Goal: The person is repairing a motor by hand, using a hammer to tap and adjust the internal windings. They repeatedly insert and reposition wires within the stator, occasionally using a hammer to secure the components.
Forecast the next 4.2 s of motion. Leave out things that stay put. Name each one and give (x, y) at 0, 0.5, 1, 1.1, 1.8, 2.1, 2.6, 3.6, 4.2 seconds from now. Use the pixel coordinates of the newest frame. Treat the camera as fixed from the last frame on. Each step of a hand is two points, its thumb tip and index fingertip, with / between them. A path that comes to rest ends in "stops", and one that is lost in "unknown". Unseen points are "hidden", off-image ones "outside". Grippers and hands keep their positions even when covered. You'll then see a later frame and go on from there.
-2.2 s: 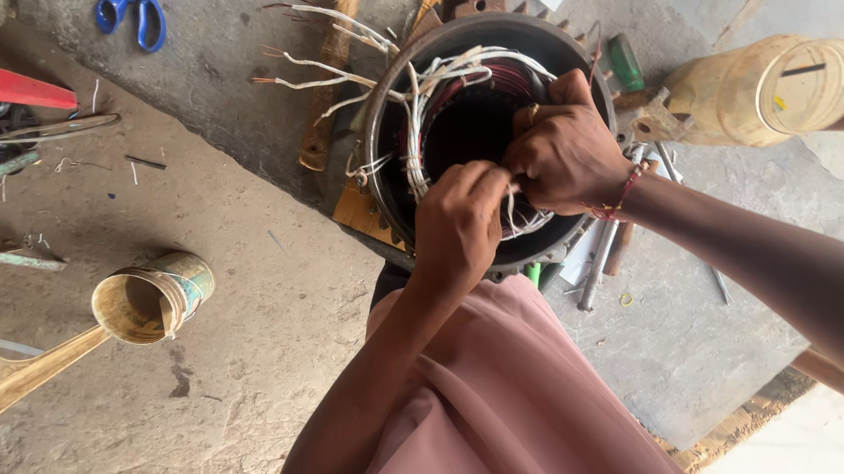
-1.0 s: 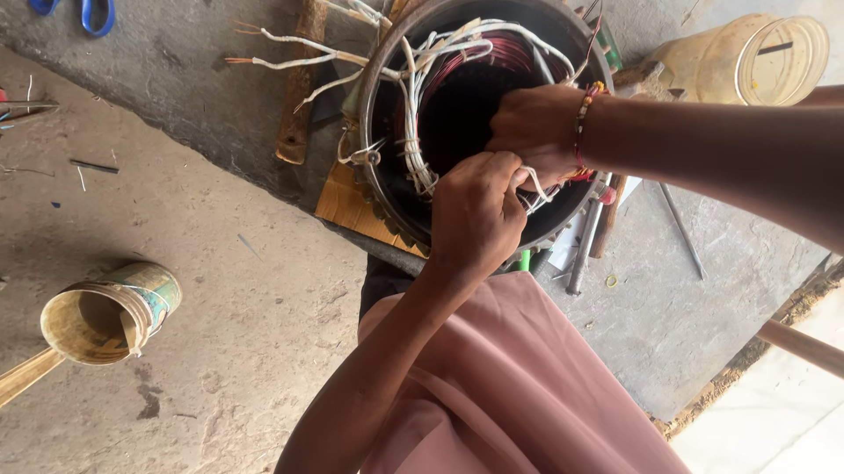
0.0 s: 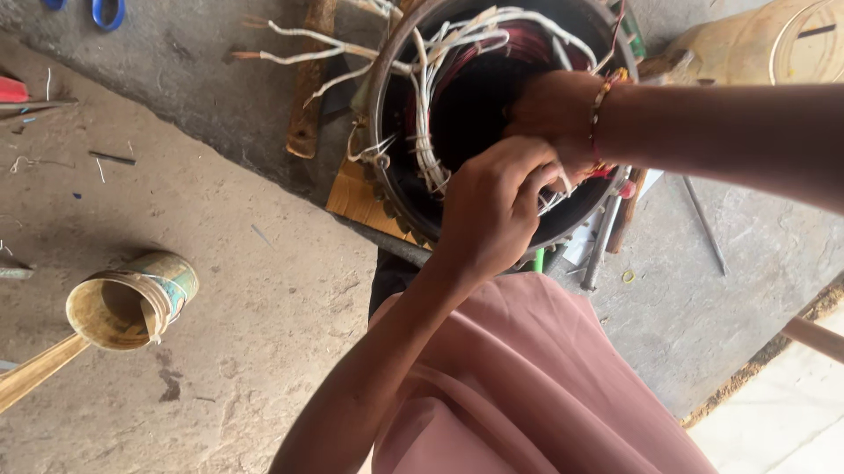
white binding string: (561, 180) (560, 185) (553, 194) (553, 195) (556, 195) (556, 195) (558, 195) (570, 212) (584, 192)
left hand: (551, 158)/(551, 167) (552, 173)/(547, 177) (535, 181)/(537, 182) (532, 183)/(537, 183) (550, 185)/(555, 198) (570, 191)/(571, 210) (534, 197)/(540, 190) (544, 220)/(548, 195) (548, 214)/(551, 187)
right hand: (534, 175)/(548, 157) (521, 179)/(530, 166) (518, 195)/(523, 168) (521, 201)/(519, 168) (510, 184)/(531, 160) (532, 184)/(530, 160) (569, 174)/(562, 171) (607, 221)/(589, 207) (673, 199)/(664, 185)

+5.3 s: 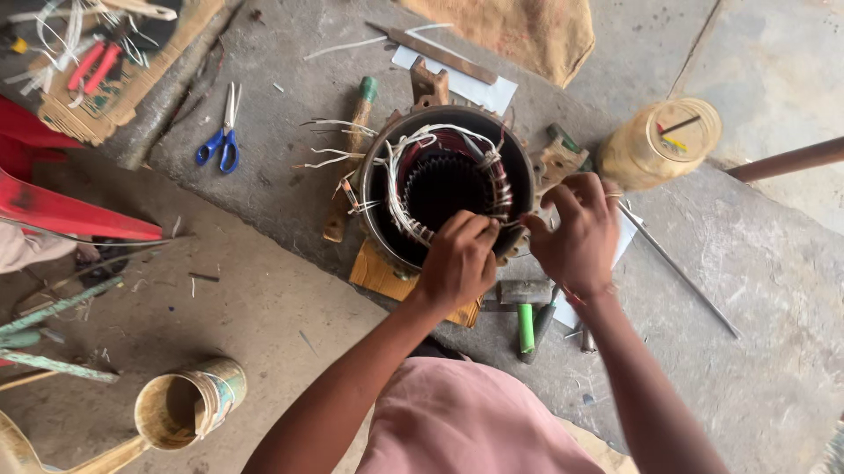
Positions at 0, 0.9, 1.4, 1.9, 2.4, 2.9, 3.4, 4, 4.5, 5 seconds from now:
white binding string: (512, 222) (515, 239) (532, 241) (529, 244) (520, 246) (520, 250) (523, 252) (522, 244) (539, 249) (542, 247)
left hand: (488, 245)/(493, 225) (505, 271)/(502, 237) (526, 254)/(520, 237) (522, 263)/(514, 238) (491, 248)/(498, 236) (506, 245)/(479, 240) (504, 248)/(474, 256) (507, 244)/(482, 256) (499, 244)/(493, 244) (505, 238)/(444, 202)
right hand: (524, 215)/(541, 203) (539, 259)/(526, 245) (567, 259)/(547, 245) (555, 278)/(539, 257) (550, 260)/(542, 253) (562, 269)/(538, 256) (564, 270)/(538, 257) (537, 238)/(530, 239) (501, 218)/(510, 215) (512, 228)/(508, 223)

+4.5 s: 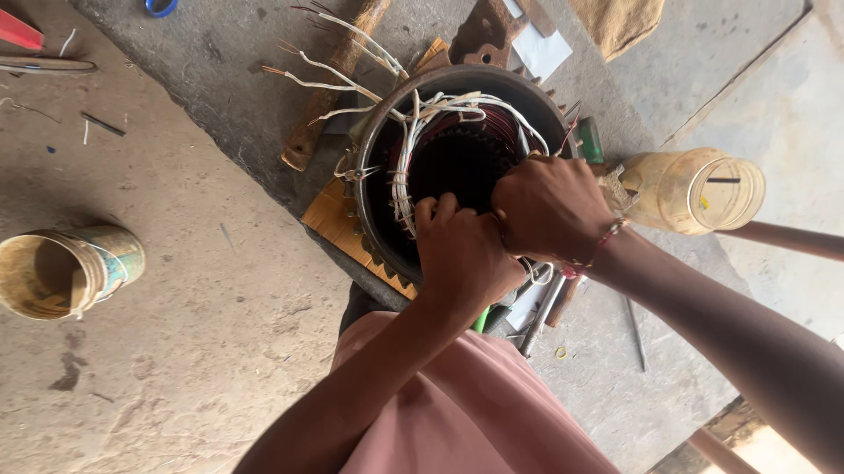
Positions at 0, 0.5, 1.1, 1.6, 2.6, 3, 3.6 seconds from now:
white binding string: (538, 273) (542, 273) (538, 246) (532, 247) (519, 249) (517, 243) (512, 252)
left hand: (497, 250)/(491, 248) (507, 247)/(454, 182) (520, 253)/(455, 186) (514, 253)/(460, 189) (516, 249)/(467, 193) (516, 256)/(482, 202) (506, 262)/(495, 237)
right hand: (510, 222)/(520, 221) (515, 234)/(512, 226) (548, 251)/(552, 246) (518, 225)/(517, 206) (536, 249)/(555, 267) (531, 244)/(523, 250) (533, 260)/(525, 256)

